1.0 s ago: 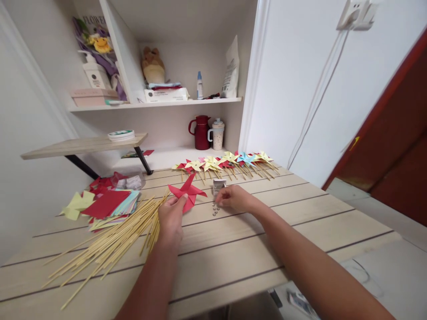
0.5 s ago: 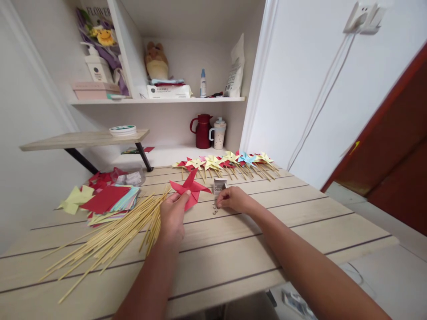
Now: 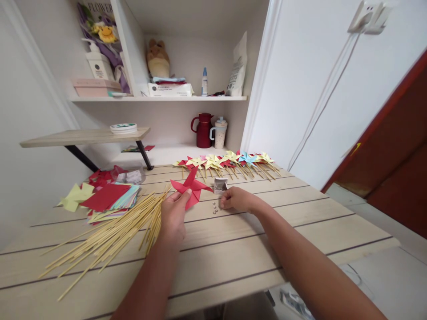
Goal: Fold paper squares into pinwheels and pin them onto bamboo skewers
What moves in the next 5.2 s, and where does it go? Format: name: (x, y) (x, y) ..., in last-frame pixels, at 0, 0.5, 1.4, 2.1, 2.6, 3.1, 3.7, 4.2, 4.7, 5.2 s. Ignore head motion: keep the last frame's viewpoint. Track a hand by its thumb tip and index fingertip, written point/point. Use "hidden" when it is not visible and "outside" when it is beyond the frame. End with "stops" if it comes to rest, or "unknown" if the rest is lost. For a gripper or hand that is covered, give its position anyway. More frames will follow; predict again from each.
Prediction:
red paper pinwheel: (191, 188) (190, 189) (188, 188) (189, 188) (188, 188) (188, 189) (187, 189) (200, 189) stops
left hand: (192, 190)/(192, 191) (192, 189)/(191, 189) (191, 190)/(189, 189) (191, 190)/(190, 189) (192, 191)/(189, 190) (190, 191)/(189, 191) (191, 190)/(190, 189) (199, 191)/(199, 194) (200, 192)/(200, 197) (200, 193)/(202, 198)
right hand: (224, 208)/(223, 210) (220, 210)/(225, 208) (223, 208)/(219, 205) (222, 210)/(220, 208) (222, 208)/(219, 207) (223, 207)/(220, 207) (212, 190)/(214, 191) (207, 191)/(209, 194) stops

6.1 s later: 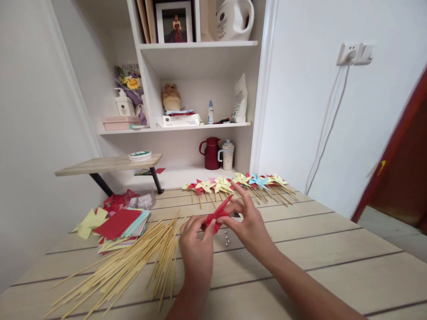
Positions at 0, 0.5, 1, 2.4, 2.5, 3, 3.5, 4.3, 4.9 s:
red paper pinwheel: (216, 217) (218, 218) (221, 218) (228, 228) (230, 229) (230, 225) (243, 204) (235, 212) (234, 214)
left hand: (212, 221)/(213, 221) (206, 224)/(216, 222) (207, 223)/(215, 225) (207, 226)/(220, 224) (207, 227)/(221, 226) (212, 225)/(222, 222) (183, 210)/(188, 206) (145, 238)/(148, 239) (155, 236)/(155, 241)
right hand: (219, 215)/(229, 184) (220, 217)/(217, 202) (225, 217)/(220, 218) (224, 222)/(223, 222) (224, 221)/(224, 222) (227, 219)/(225, 220) (244, 203)/(244, 201) (238, 209)/(236, 210) (237, 210)/(236, 211)

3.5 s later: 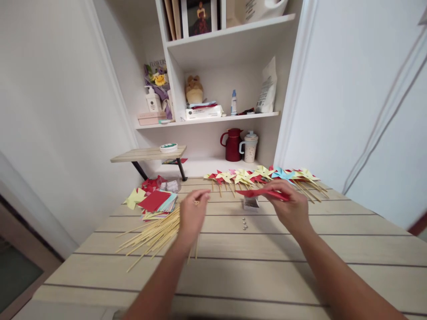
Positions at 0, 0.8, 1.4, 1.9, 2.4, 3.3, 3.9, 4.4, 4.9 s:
red paper pinwheel: (262, 193) (254, 200) (253, 201) (253, 202) (249, 203) (257, 214) (253, 215) (254, 214) (257, 210)
bamboo skewer: hidden hidden hidden hidden (202, 203) (225, 196) (236, 201) (224, 211) (219, 201)
left hand: (206, 194)/(210, 191) (175, 213)/(177, 214) (183, 212)/(182, 216) (183, 214)/(184, 218) (203, 197)/(206, 204) (228, 196)/(229, 197) (239, 202)/(242, 205) (228, 197)/(229, 198) (219, 193)/(220, 194)
right hand: (263, 192)/(264, 191) (256, 197)/(254, 198) (255, 198)/(254, 199) (255, 199)/(253, 200) (252, 199)/(251, 201) (259, 207)/(256, 209) (252, 210)/(250, 211) (255, 207)/(253, 209) (258, 203)/(256, 205)

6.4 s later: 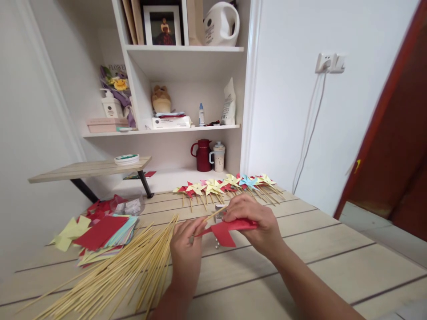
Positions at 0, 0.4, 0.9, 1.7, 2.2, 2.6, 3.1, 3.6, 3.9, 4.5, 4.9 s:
red paper pinwheel: (228, 229) (230, 228) (231, 226) (231, 226) (231, 226) (234, 223) (235, 221) (234, 228) (229, 228) (228, 216) (227, 212)
bamboo skewer: (209, 217) (213, 217) (214, 217) (214, 219) (214, 220) (215, 221) (214, 224) (214, 226) (213, 222) (210, 219) (204, 218)
left hand: (203, 225)/(208, 220) (199, 228)/(204, 223) (198, 228)/(204, 222) (198, 228)/(206, 221) (197, 229)/(205, 222) (196, 230)/(207, 223) (195, 232)/(206, 224) (192, 230)/(202, 225) (200, 227)/(205, 219) (202, 224)/(208, 222) (196, 223)/(202, 219)
right hand: (226, 222)/(226, 224) (228, 220)/(227, 222) (229, 219)/(227, 220) (230, 220)/(227, 220) (229, 219)/(228, 220) (229, 218)/(230, 219) (231, 217)/(229, 215) (238, 220)/(229, 219) (236, 220)/(228, 218) (228, 211)/(223, 212) (228, 213)/(227, 197)

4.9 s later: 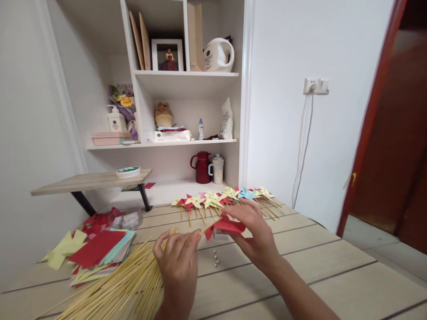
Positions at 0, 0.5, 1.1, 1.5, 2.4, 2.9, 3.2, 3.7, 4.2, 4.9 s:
red paper pinwheel: (225, 227) (188, 211) (180, 212) (178, 212) (190, 205) (185, 219) (182, 223) (183, 227) (183, 230) (197, 201)
bamboo skewer: (203, 233) (191, 247) (190, 247) (193, 247) (204, 228) (206, 240) (205, 243) (205, 245) (204, 246) (212, 225)
silver thumbtack: hidden (189, 211) (180, 212) (178, 211) (190, 204) (185, 219) (183, 222) (183, 227) (182, 229) (197, 200)
left hand: (195, 238)/(201, 234) (193, 230)/(194, 231) (190, 231)/(189, 233) (190, 231)/(189, 233) (173, 222)/(166, 219) (166, 221)/(170, 220) (164, 222)/(171, 224) unknown
right hand: (227, 228)/(225, 212) (229, 213)/(226, 212) (203, 240)/(202, 246) (194, 251)/(193, 255) (207, 242)/(213, 248) (213, 253)/(216, 257) (213, 254)/(216, 259) (214, 256)/(217, 262) (215, 258)/(216, 264) (213, 236)/(218, 243)

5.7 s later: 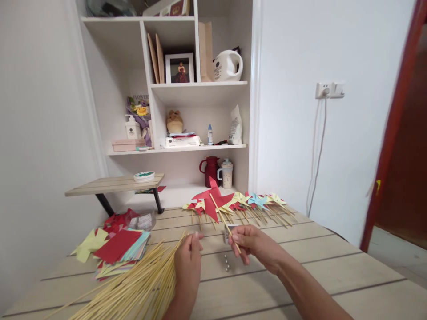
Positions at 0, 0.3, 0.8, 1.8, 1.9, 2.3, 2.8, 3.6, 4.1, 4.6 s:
red paper pinwheel: (213, 199) (213, 199) (213, 195) (213, 198) (213, 198) (216, 195) (224, 186) (239, 179) (205, 190) (193, 203)
bamboo skewer: (226, 225) (225, 224) (227, 219) (226, 224) (225, 223) (228, 219) (234, 213) (247, 206) (213, 210) (200, 218)
silver thumbtack: hidden hidden (213, 195) (214, 197) (214, 197) (216, 194) (224, 185) (239, 179) hidden hidden
left hand: (198, 233)/(203, 238) (200, 234)/(205, 239) (214, 246)/(218, 260) (213, 245)/(216, 258) (213, 245)/(216, 259) (212, 244)/(214, 257) (212, 245)/(214, 258) (213, 243)/(214, 256) (209, 241)/(212, 254) (208, 243)/(212, 255)
right hand: (230, 236)/(231, 247) (230, 236)/(231, 247) (228, 232)/(234, 240) (227, 233)/(232, 241) (227, 233)/(233, 241) (229, 228)/(234, 237) (235, 218)/(237, 224) (246, 215)/(251, 216) (212, 214)/(216, 211) (206, 220)/(204, 217)

